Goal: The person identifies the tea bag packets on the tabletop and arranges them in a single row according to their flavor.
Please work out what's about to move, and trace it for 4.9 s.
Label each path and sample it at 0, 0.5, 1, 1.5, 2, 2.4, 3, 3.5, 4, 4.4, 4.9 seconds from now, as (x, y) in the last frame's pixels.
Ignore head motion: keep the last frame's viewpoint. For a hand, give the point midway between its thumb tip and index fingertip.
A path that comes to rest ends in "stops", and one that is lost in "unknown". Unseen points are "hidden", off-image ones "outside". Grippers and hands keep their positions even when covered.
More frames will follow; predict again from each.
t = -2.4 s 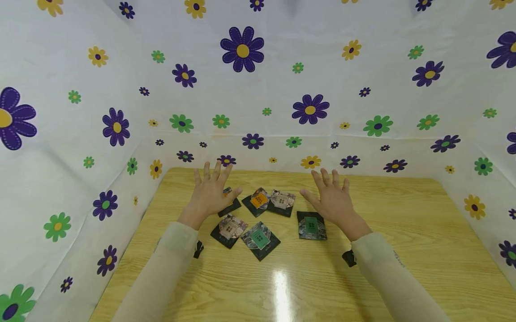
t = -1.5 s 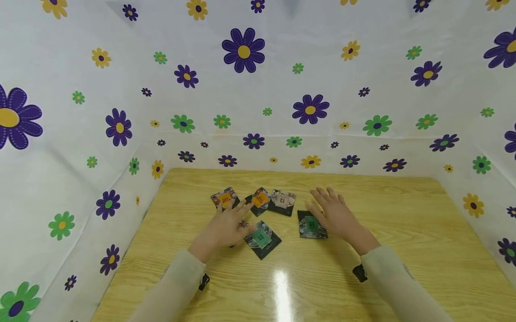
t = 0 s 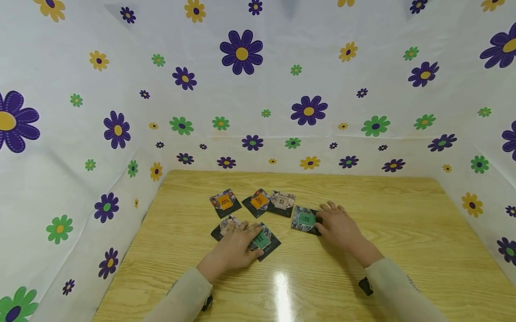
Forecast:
green-label tea bag packet: (306, 220) (311, 217) (323, 210) (338, 207) (343, 206) stops
green-label tea bag packet: (261, 241) (261, 241) (261, 241) (261, 241) (261, 241) (261, 241) (261, 241) (271, 239) (282, 232) (293, 233) (306, 229)
right hand: (315, 218) (309, 216) (322, 210) (336, 206) (342, 205) stops

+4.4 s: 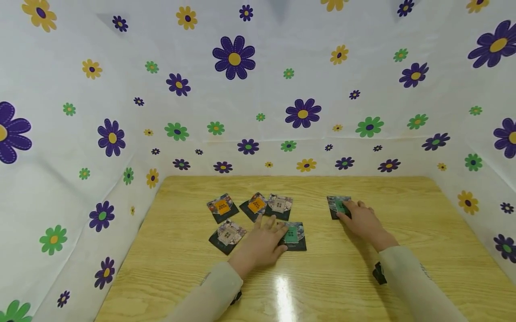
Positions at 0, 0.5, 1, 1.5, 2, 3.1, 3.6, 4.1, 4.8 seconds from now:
green-label tea bag packet: (291, 236) (304, 232) (311, 223) (315, 215) (317, 211) hidden hidden (317, 210) (317, 210)
left hand: (289, 233) (302, 229) (308, 220) (312, 213) (315, 210) unknown

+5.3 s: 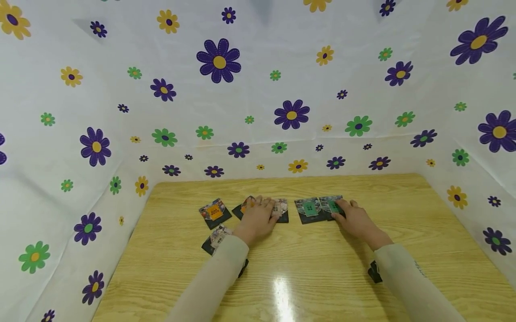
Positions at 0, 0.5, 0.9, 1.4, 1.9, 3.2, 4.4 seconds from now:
beige-label tea bag packet: (220, 242) (220, 242) (220, 242) (220, 242) (220, 242) (222, 243) (244, 235)
orange-label tea bag packet: (247, 210) (247, 210) (247, 210) (244, 211) (226, 214) stops
left hand: (278, 206) (284, 207) (286, 207) (279, 207) (261, 209) (224, 233) (249, 226)

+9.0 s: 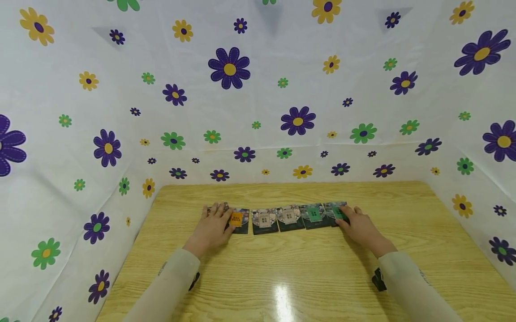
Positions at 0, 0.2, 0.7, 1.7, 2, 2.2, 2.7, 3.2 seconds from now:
orange-label tea bag packet: (218, 216) (218, 216) (218, 216) (218, 216) (217, 216) (216, 216) (209, 215) (207, 222)

